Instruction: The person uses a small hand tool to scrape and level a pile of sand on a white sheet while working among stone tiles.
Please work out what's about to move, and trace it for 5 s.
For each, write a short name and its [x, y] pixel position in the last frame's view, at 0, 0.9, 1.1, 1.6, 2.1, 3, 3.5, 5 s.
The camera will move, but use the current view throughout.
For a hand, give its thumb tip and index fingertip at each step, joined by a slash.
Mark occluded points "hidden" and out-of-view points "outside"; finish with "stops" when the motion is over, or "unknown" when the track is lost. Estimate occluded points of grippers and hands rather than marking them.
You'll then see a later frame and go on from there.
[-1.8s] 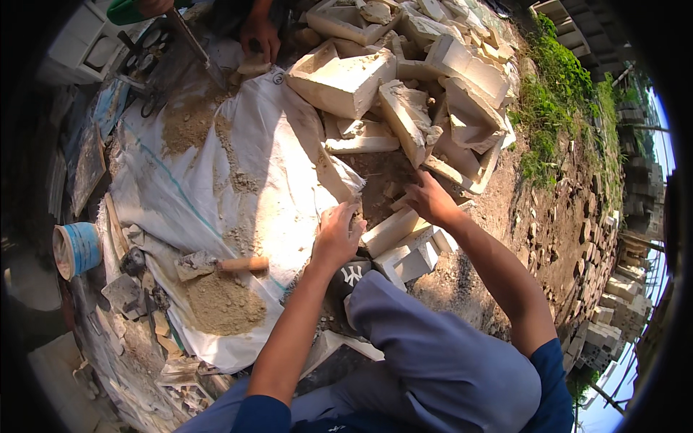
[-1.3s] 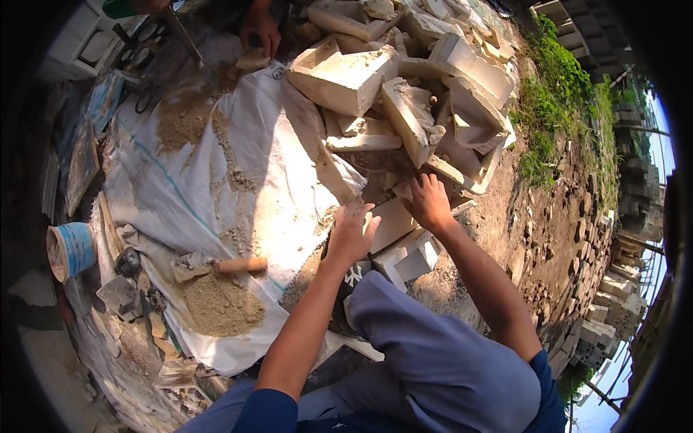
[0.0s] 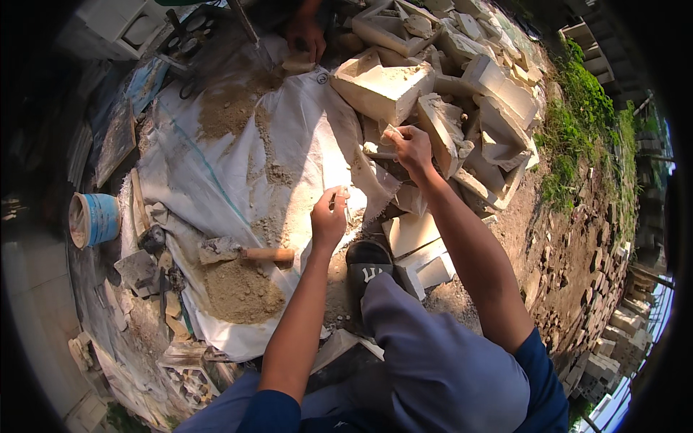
small white stone fragment: [342, 196] [247, 277] [233, 287] [224, 290] [227, 298] [228, 298] [229, 298] [231, 290]
flat grey stone shard: [391, 134] [260, 259] [266, 238] stops
green-handled knife: hidden [189, 313] [189, 313] [189, 313] [189, 313] [193, 309] [187, 290] [238, 283]
wooden-handled scraper: [243, 253] [243, 253] [245, 246] [252, 211] [249, 215] [244, 222] stops
left hand: [340, 192]/[343, 189] [246, 274]/[242, 269] [233, 290]/[228, 289] [230, 294]/[224, 295] [233, 300]/[228, 302] [234, 302]/[230, 303] [236, 304]/[230, 306] [238, 295]/[230, 296]
right hand: [384, 133]/[390, 136] [256, 273]/[246, 268] [260, 255]/[252, 246] [265, 214]/[265, 204] [184, 264]/[177, 262] [194, 290]/[192, 291] [187, 286]/[189, 278] [253, 284]/[276, 282]

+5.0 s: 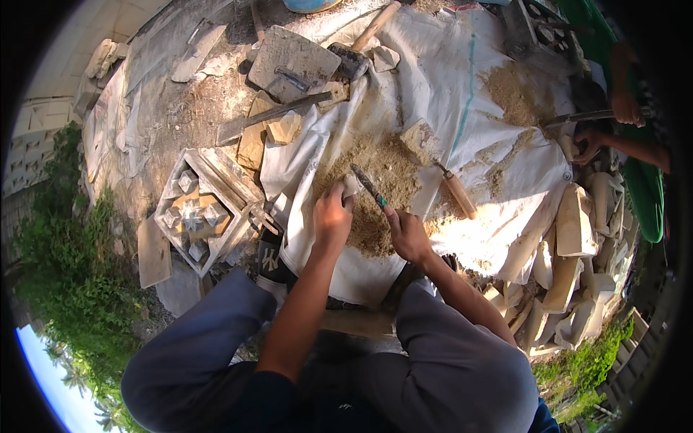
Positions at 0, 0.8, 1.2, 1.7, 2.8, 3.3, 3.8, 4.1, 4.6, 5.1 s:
small white stone fragment: [350, 186] [351, 189] [350, 188] [350, 191] [352, 212] [346, 216] stops
green-handled knife: [377, 196] [381, 190] [385, 189] [381, 198] [380, 215] [375, 214] [377, 216] [377, 214] [378, 190] [369, 194]
left hand: [350, 197]/[344, 189] [350, 198]/[346, 191] [352, 197]/[346, 191] [353, 198]/[346, 191] [353, 215]/[353, 208] [347, 216]/[346, 212] stops
right hand: [385, 211]/[393, 230] [388, 201]/[393, 221] [390, 200]/[396, 221] [393, 205]/[402, 225] [387, 225]/[396, 243] [385, 224]/[394, 241] [390, 225]/[399, 241] [388, 219]/[400, 239] [386, 196]/[399, 216] [377, 201]/[385, 217]

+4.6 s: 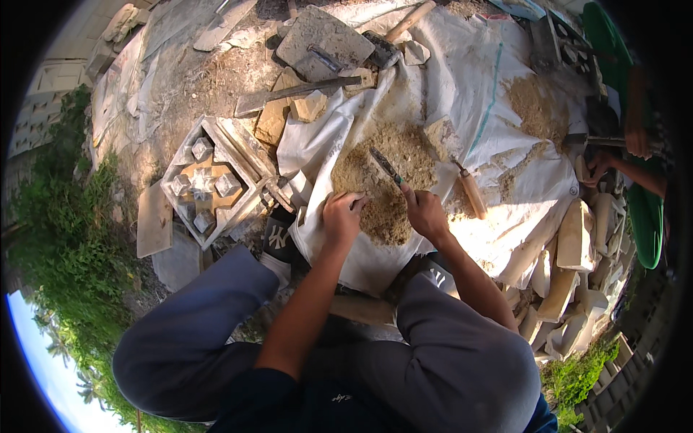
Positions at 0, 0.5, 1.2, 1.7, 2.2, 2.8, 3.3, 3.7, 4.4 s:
green-handled knife: [395, 178] [387, 180] [396, 183] [406, 171] [400, 177] [393, 183] [422, 173] [402, 180] [394, 193]
right hand: [403, 185]/[411, 207] [395, 188]/[399, 206] [407, 186]/[419, 207] [411, 178]/[422, 201] [407, 184]/[419, 206] [398, 190]/[403, 207] [428, 181]/[435, 204] [411, 185]/[419, 206] [402, 199]/[415, 217]

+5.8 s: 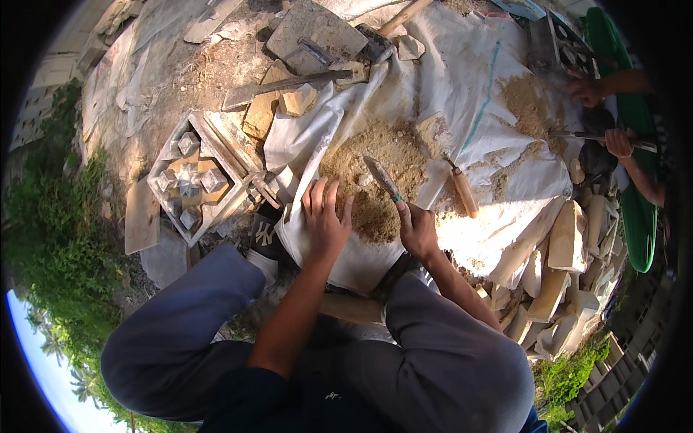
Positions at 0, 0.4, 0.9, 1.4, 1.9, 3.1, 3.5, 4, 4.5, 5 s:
green-handled knife: [393, 192] [381, 192] [390, 190] [388, 187] [384, 192] [385, 187] [384, 196] [383, 204] [374, 214] [385, 195]
left hand: [351, 197]/[340, 179] [351, 205]/[329, 177] [347, 188]/[327, 164] [344, 191]/[331, 164] [345, 191]/[331, 164] [341, 169]/[349, 143] [338, 191]/[336, 157] [340, 205]/[327, 176] [331, 207]/[322, 177] [341, 194]/[335, 164]
right hand: [396, 200]/[403, 220] [387, 202]/[397, 219] [396, 199]/[403, 222] [396, 195]/[406, 215] [391, 202]/[402, 218] [396, 197]/[406, 215] [393, 205]/[404, 219] [388, 212]/[403, 221] [384, 222]/[398, 227] [391, 206]/[399, 222]

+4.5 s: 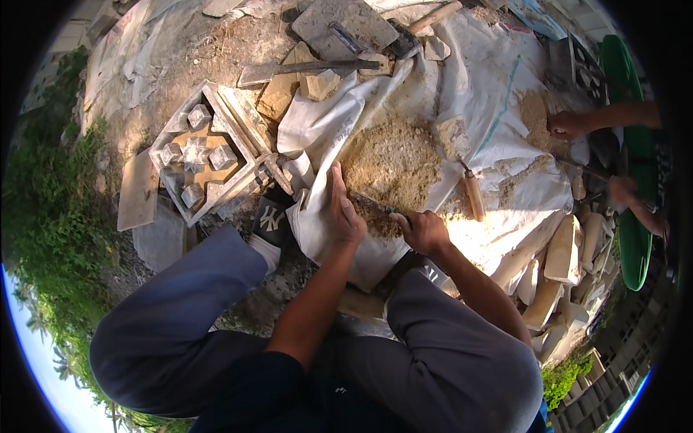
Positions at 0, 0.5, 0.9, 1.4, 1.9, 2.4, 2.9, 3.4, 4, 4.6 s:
green-handled knife: [383, 209] [395, 190] [403, 188] [404, 184] [396, 168] [417, 168] [423, 172] [421, 169] [400, 161] [401, 169]
left hand: [344, 197]/[335, 166] [355, 185]/[350, 154] [363, 165]/[368, 137] [364, 161]/[370, 136] [364, 161]/[367, 134] stops
right hand: [393, 218]/[405, 224] [401, 202]/[406, 219] [407, 201]/[409, 216] [407, 198]/[409, 211] [406, 184]/[410, 199] [426, 182]/[426, 200] [427, 184]/[428, 203] [425, 179]/[427, 198] [410, 175]/[417, 194] [409, 181]/[412, 195]

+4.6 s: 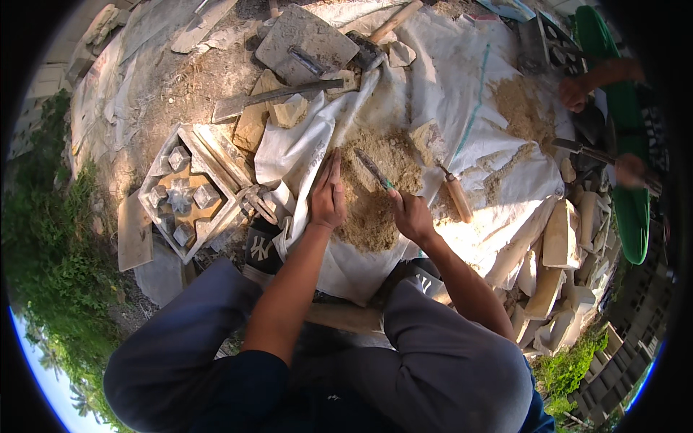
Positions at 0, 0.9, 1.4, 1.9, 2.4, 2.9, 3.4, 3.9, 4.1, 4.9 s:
green-handled knife: [382, 180] [418, 160] [414, 159] [404, 165] [407, 161] [396, 172] [389, 187] [393, 197] [381, 208] [385, 217]
left hand: [338, 180]/[338, 152] [341, 180]/[341, 151] [341, 180]/[340, 152] [339, 181]/[339, 152] [340, 180]/[339, 152] [340, 181]/[338, 153] [341, 181]/[340, 153] [339, 181]/[333, 151] [334, 186]/[328, 155] [340, 215]/[323, 184]
right hand: [390, 191]/[396, 204] [420, 176]/[419, 192] [417, 174]/[419, 194] [409, 180]/[412, 199] [409, 179]/[414, 199] [401, 188]/[407, 208] [393, 204]/[403, 221] [399, 213]/[404, 225] [393, 221]/[407, 225] [390, 228]/[402, 232]

